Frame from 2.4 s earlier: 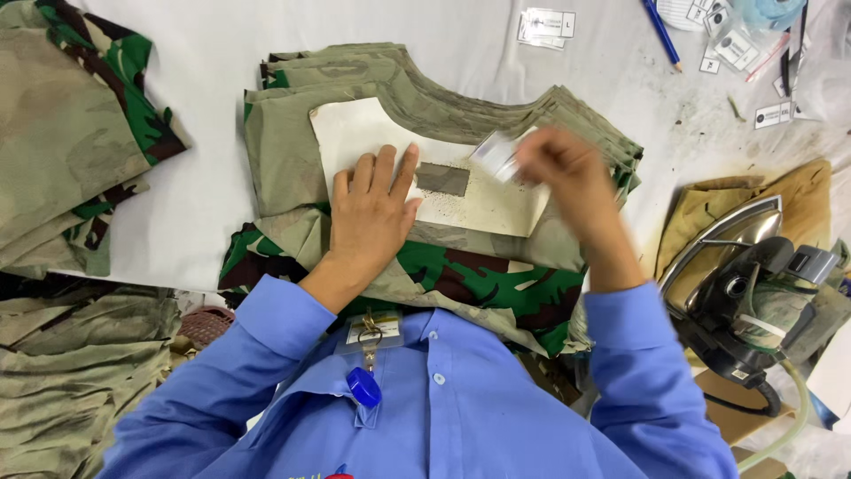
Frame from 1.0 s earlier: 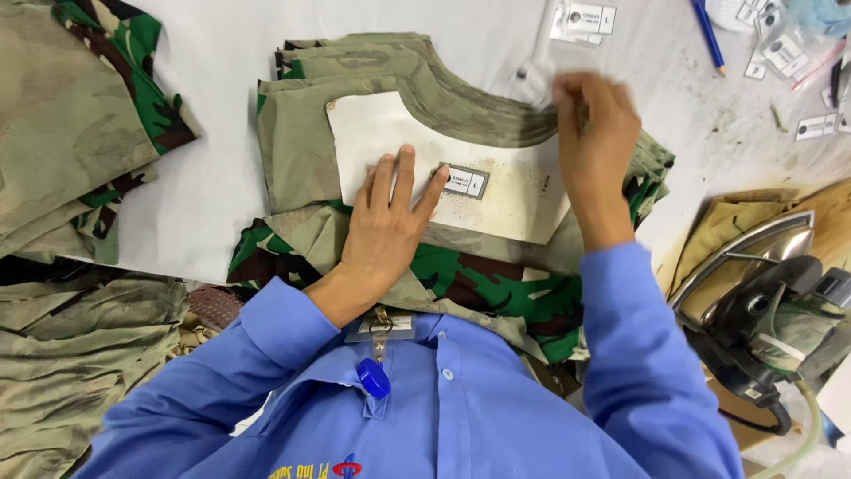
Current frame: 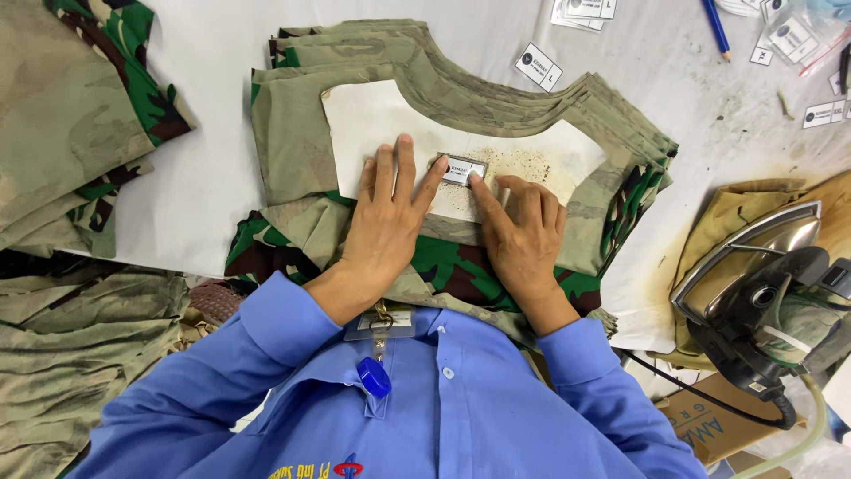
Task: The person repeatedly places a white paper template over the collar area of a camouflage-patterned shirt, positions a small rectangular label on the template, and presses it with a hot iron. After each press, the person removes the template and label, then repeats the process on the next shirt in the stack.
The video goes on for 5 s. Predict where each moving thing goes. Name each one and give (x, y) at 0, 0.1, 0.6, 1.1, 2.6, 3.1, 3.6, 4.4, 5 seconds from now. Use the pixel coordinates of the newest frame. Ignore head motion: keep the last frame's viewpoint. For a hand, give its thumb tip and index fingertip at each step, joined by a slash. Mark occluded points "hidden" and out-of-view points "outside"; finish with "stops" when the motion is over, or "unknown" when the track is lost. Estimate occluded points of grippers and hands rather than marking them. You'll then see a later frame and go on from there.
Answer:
white paper template: (455, 161) (455, 161) (455, 161) (455, 161) (421, 71) (390, 21) outside stops
steam iron: (761, 293) (761, 293) (761, 293) (748, 292) (746, 277) stops
camouflage shirt panel: hidden hidden hidden hidden (379, 277) (398, 220) (459, 181) (458, 169) (457, 171)
left hand: (427, 202)/(444, 158) (428, 203)/(442, 160) (407, 198)/(441, 161) (402, 198)/(439, 163) (247, 75)/(228, 50) (298, 152)/(287, 149) (356, 106)/(340, 68) (415, 194)/(397, 98) (341, 18)/outside
right hand: (489, 203)/(474, 181) (489, 203)/(473, 184) (699, 209)/(673, 222) (779, 285)/(801, 285) (614, 293)/(619, 270) (511, 301)/(533, 280) (612, 157)/(615, 167) (554, 211)/(562, 177) (574, 205)/(578, 184)

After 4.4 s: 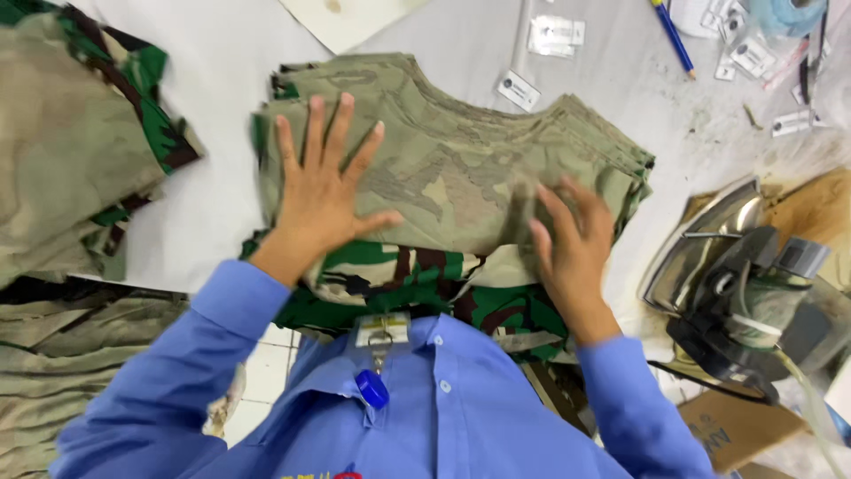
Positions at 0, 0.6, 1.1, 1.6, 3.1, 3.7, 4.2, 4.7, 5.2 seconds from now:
white paper template: (348, 16) (348, 16) (400, 1) (452, 182) stops
steam iron: (731, 279) (731, 279) (731, 279) (731, 279) (731, 279) (731, 279) (731, 279) (725, 282) (616, 255)
small white size label: (519, 90) (519, 90) (519, 90) (519, 90) (545, 183) (463, 198) (455, 188) stops
left hand: (405, 208)/(385, 120) (334, 53)/outside (294, 17)/outside (356, 148)/(347, 123) (433, 198)/(423, 162) (423, 220)/(437, 175) (424, 221)/(434, 178) (421, 225)/(434, 180) (421, 213)/(431, 179)
right hand: (536, 218)/(542, 186) (554, 212)/(556, 193) (547, 195)/(561, 164) (534, 221)/(541, 244) (550, 194)/(553, 190) (556, 220)/(564, 204) (466, 222)/(461, 193) (790, 266)/(796, 290) (645, 238)/(662, 223)

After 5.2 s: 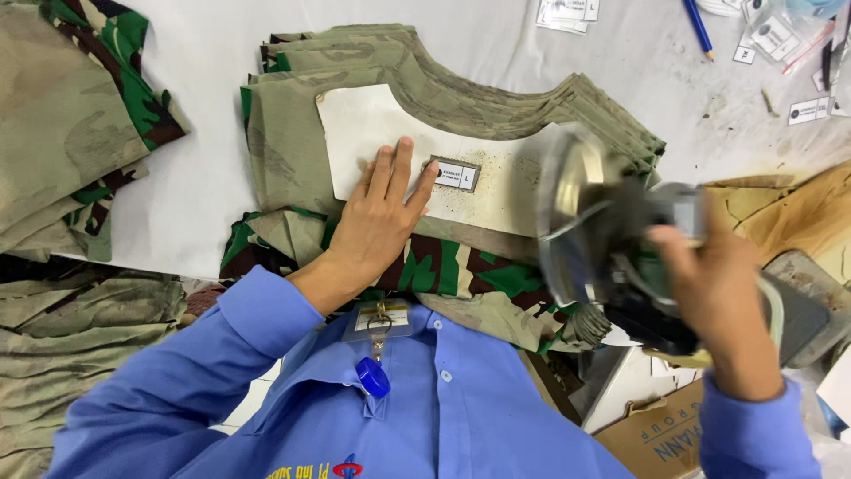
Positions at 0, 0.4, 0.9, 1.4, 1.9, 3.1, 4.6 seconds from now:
white paper template: (449, 162) (449, 162) (449, 162) (456, 163) (395, 58) outside outside
steam iron: (625, 246) (537, 212) (645, 260) (750, 275) stops
camouflage shirt panel: hidden hidden hidden hidden (417, 252) (422, 216) (455, 168)
left hand: (424, 198)/(436, 162) (421, 207)/(433, 163) (343, 126)/(309, 89) (340, 115)/(315, 112) (182, 5)/outside (339, 127)/(329, 127) (422, 192)/(408, 102)
right hand: (658, 229)/(676, 214) (514, 257)/(538, 211) (687, 246)/(700, 219) (665, 237)/(700, 208) (503, 311)/(513, 288) (515, 248)/(520, 232) (560, 192)/(588, 160)

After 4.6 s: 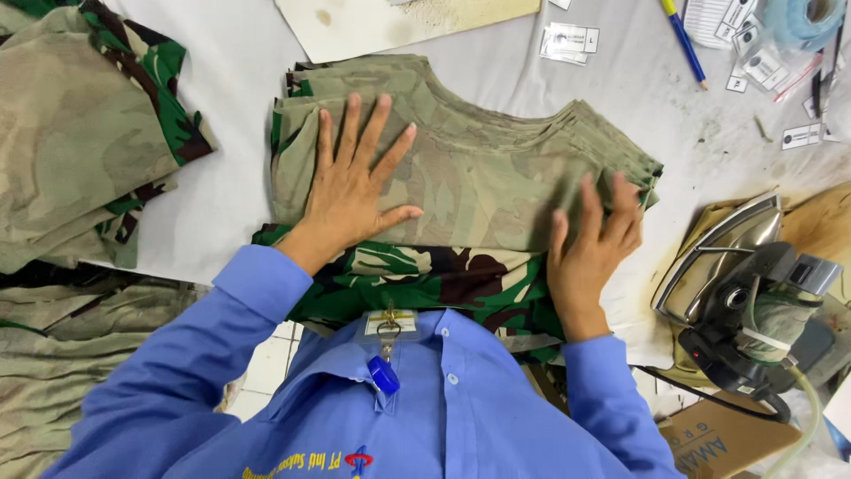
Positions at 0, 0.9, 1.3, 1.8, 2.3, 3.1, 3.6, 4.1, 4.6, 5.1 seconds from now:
white paper template: (399, 19) (399, 19) (399, 19) (421, 56) (458, 181) stops
small white size label: hidden hidden hidden hidden hidden (563, 34) (576, 43) (581, 152) (529, 186) (460, 191)
left hand: (427, 207)/(415, 125) (426, 219)/(425, 141) (350, 40)/outside (284, 48)/(268, 28) (363, 137)/(347, 122) (429, 210)/(430, 154) (438, 204)/(435, 152) stops
right hand: (558, 209)/(583, 180) (592, 161)/(580, 170) (572, 167)/(576, 134) (589, 204)/(578, 172) (552, 205)/(560, 215) (573, 47)/(585, 31) (593, 49)/(596, 36) (586, 149)/(604, 146) (523, 189)/(538, 180) (470, 216)/(474, 188)

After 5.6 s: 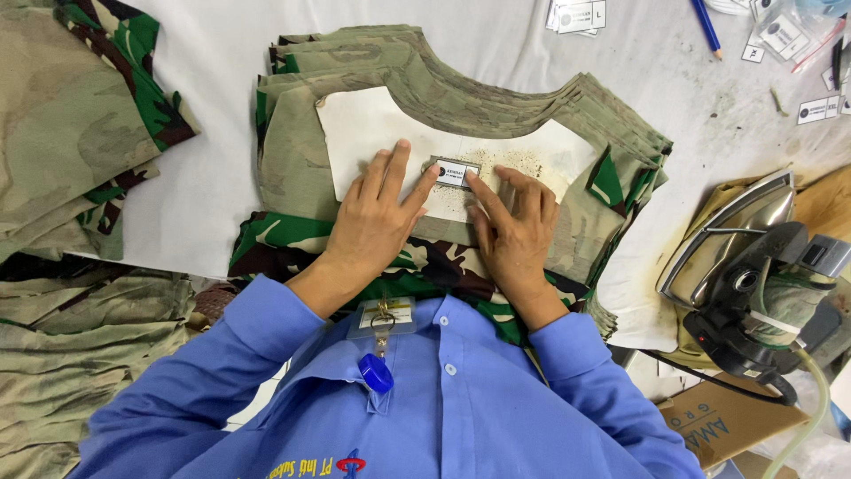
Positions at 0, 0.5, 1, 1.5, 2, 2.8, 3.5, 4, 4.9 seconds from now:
white paper template: (452, 164) (452, 164) (452, 164) (452, 164) (452, 164) (457, 162) (345, 12) stops
steam iron: (751, 273) (751, 273) (751, 273) (722, 271) (546, 216) (733, 278) (753, 275) stops
camouflage shirt panel: hidden hidden hidden hidden hidden hidden (411, 278) (428, 286) (458, 173)
left hand: (423, 205)/(433, 166) (420, 205)/(432, 166) (410, 196)/(436, 168) (397, 198)/(432, 173) (405, 202)/(433, 170) (325, 117)/(329, 119) (326, 299)/(316, 289) (327, 270)/(326, 262) (370, 166)/(373, 150)
right hand: (472, 202)/(468, 175) (471, 202)/(465, 178) (695, 217)/(728, 208) (762, 266)/(770, 263) (519, 254)/(546, 215) (812, 257)/(792, 252) (541, 307)/(537, 299) (551, 281)/(570, 259) (604, 194)/(611, 167)

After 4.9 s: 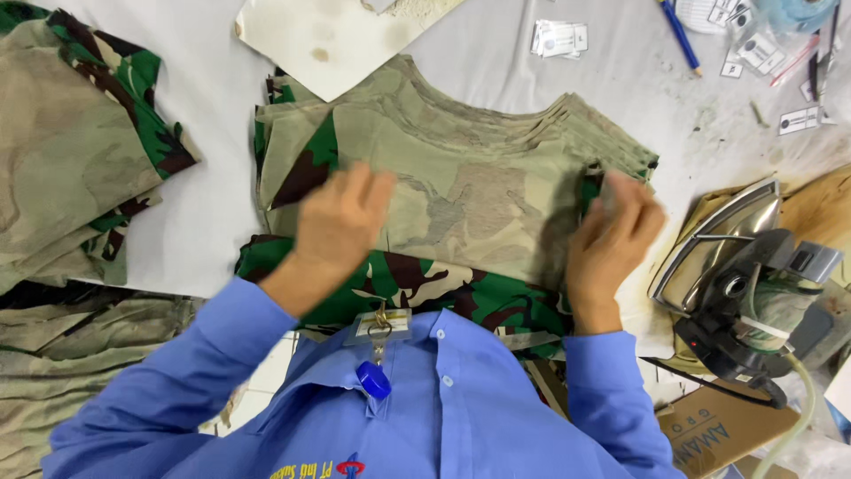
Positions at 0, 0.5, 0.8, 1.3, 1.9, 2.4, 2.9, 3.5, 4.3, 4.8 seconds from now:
white paper template: (352, 29) (352, 29) (364, 24) (465, 208) (452, 182) stops
small white size label: hidden hidden hidden hidden hidden (559, 34) (531, 184) (524, 196) (455, 197) (455, 197)
left hand: (369, 186)/(371, 171) (379, 181)/(348, 96) (307, 18)/outside (360, 176)/(354, 155) (432, 205)/(427, 161) stops
right hand: (596, 208)/(601, 182) (546, 173)/(548, 155) (542, 171)/(555, 137) (628, 217)/(591, 192) (551, 200)/(563, 217) (570, 47)/(570, 29) (545, 179)/(546, 176) (521, 199)/(529, 186) (477, 217)/(480, 188) (494, 160)/(462, 146)

